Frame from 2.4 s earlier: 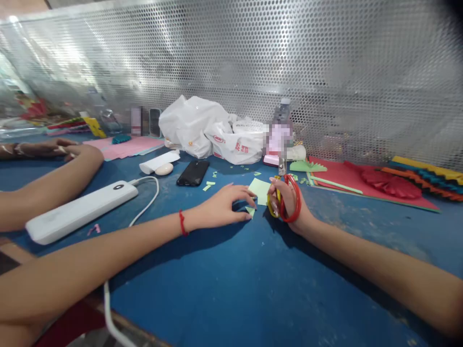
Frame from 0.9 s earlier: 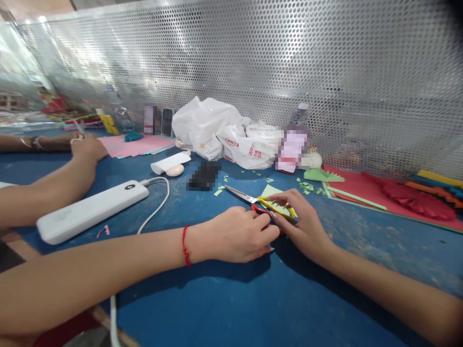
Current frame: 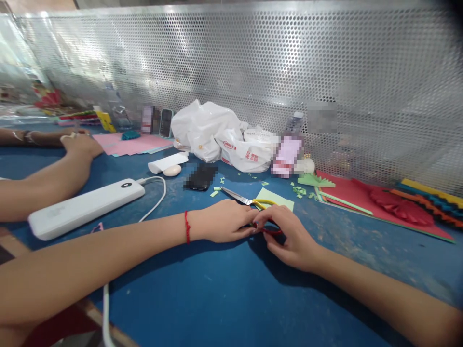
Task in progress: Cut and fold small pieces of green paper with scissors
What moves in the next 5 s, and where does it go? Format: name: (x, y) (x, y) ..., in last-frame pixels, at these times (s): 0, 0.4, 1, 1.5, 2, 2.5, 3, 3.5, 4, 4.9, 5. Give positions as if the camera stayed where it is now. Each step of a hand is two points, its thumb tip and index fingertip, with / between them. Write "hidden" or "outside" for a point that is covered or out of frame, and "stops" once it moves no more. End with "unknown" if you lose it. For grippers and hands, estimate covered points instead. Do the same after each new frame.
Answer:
small piece of green paper: hidden (260, 229) (257, 225) (258, 229) (260, 223) (263, 226) (261, 218) (259, 216) stops
left hand: (255, 231)/(255, 226) (259, 234)/(254, 223) (259, 231)/(250, 225) (260, 222)/(251, 222) (263, 217)/(255, 220) (266, 233)/(254, 227) (264, 219)/(255, 225) (266, 221)/(259, 223) (263, 209)/(254, 218) (265, 206)/(256, 217) (266, 207)/(256, 218)
right hand: (269, 235)/(258, 227) (280, 230)/(270, 235) (263, 228)/(255, 224) (259, 228)/(254, 229) (265, 220)/(257, 220) (267, 220)/(262, 220) (267, 218)/(263, 210) (263, 212)/(264, 227) (260, 220)/(266, 234) (261, 218)/(261, 216) (265, 213)/(268, 208)

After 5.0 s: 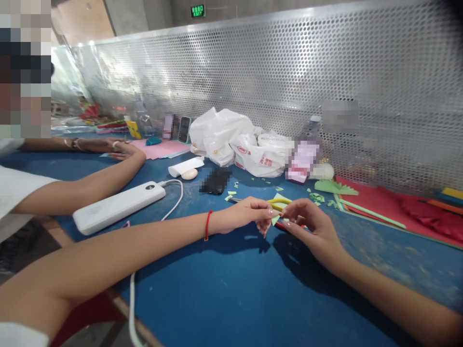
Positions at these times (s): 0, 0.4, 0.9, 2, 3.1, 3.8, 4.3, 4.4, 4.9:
small piece of green paper: (276, 219) (274, 219) (275, 223) (273, 227) (275, 230) (278, 230) (279, 230) (279, 230) (277, 224)
left hand: (283, 213)/(271, 224) (283, 214)/(274, 225) (282, 217)/(276, 226) (272, 226)/(270, 229) (273, 232)/(270, 233) (281, 241)/(273, 238) (278, 226)/(275, 236) (277, 225)/(275, 235) (276, 221)/(274, 231)
right hand: (281, 219)/(285, 214) (280, 227)/(276, 223) (282, 224)/(279, 224) (279, 229)/(275, 228) (279, 231)/(276, 232) (277, 229)/(283, 231) (281, 228)/(278, 229) (281, 228)/(278, 229) (282, 227)/(278, 225)

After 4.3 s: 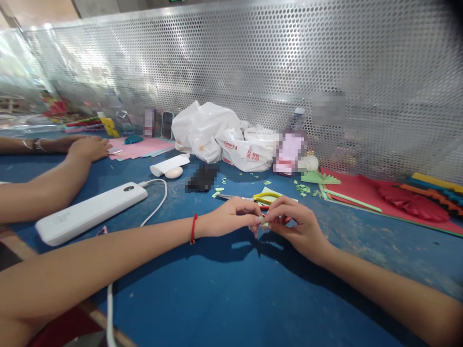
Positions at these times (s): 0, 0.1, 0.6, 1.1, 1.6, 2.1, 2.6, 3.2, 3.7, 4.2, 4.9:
left hand: (263, 220)/(261, 230) (263, 220)/(261, 229) (262, 215)/(261, 225) (260, 220)/(257, 230) (265, 226)/(255, 230) (266, 213)/(258, 228) (268, 221)/(256, 235) (269, 229)/(255, 241) (272, 228)/(259, 238) stops
right hand: (267, 222)/(264, 223) (267, 222)/(264, 223) (267, 221)/(264, 219) (263, 219)/(263, 222) (264, 221)/(265, 225) (263, 219)/(269, 216) (261, 228)/(274, 232) (262, 242)/(275, 237) (260, 238)/(276, 237) (257, 241)/(262, 242) (257, 239)/(269, 241)

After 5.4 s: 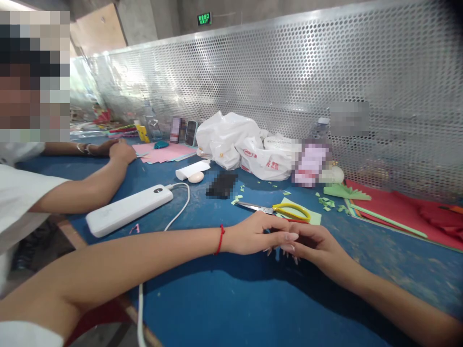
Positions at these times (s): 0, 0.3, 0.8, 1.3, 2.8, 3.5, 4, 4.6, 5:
small piece of green paper: hidden hidden (286, 232) (284, 235) (281, 233) (262, 285) (280, 248) (285, 235) (288, 228)
left hand: (299, 238)/(281, 249) (303, 245)/(283, 259) (297, 225)/(286, 240) (292, 228)/(280, 242) (283, 233)/(283, 243) (280, 211)/(276, 222) (289, 220)/(283, 237) (300, 247)/(290, 248) (291, 233)/(283, 244)
right hand: (283, 245)/(284, 249) (279, 253)/(279, 260) (284, 241)/(290, 236) (292, 238)/(288, 234) (292, 240)/(293, 235) (263, 291)/(259, 277) (277, 250)/(283, 245) (287, 232)/(288, 233) (288, 232)/(293, 228)

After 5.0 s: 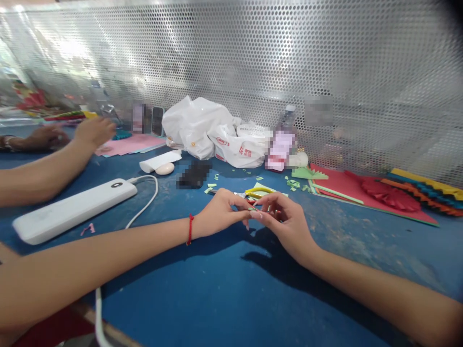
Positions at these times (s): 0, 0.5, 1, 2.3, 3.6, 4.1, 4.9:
left hand: (257, 213)/(251, 224) (256, 225)/(251, 234) (262, 234)/(259, 234) (260, 230)/(252, 228) (261, 219)/(253, 245) (249, 217)/(258, 227) (250, 218)/(257, 223)
right hand: (253, 212)/(258, 208) (250, 219)/(259, 233) (253, 214)/(259, 227) (253, 215)/(262, 231) (263, 215)/(261, 228) (255, 221)/(257, 228) (255, 209)/(259, 218)

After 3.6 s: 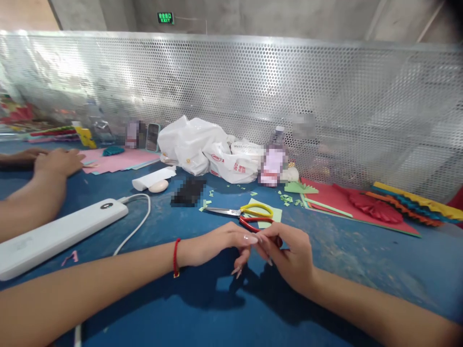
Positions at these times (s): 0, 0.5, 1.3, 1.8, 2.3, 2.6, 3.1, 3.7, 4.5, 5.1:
left hand: (259, 239)/(252, 267) (247, 237)/(256, 247) (248, 238)/(255, 243) (252, 237)/(255, 248) (247, 235)/(254, 241) (246, 234)/(246, 241) (249, 237)/(248, 239) (254, 240)/(251, 242) (254, 234)/(255, 242) (244, 247)/(263, 246)
right hand: (260, 234)/(259, 248) (253, 241)/(255, 248) (252, 228)/(256, 238) (251, 231)/(258, 237) (257, 235)/(254, 227) (254, 232)/(252, 232) (255, 230)/(255, 232) (255, 230)/(256, 234) (248, 230)/(259, 228) (253, 232)/(261, 229)

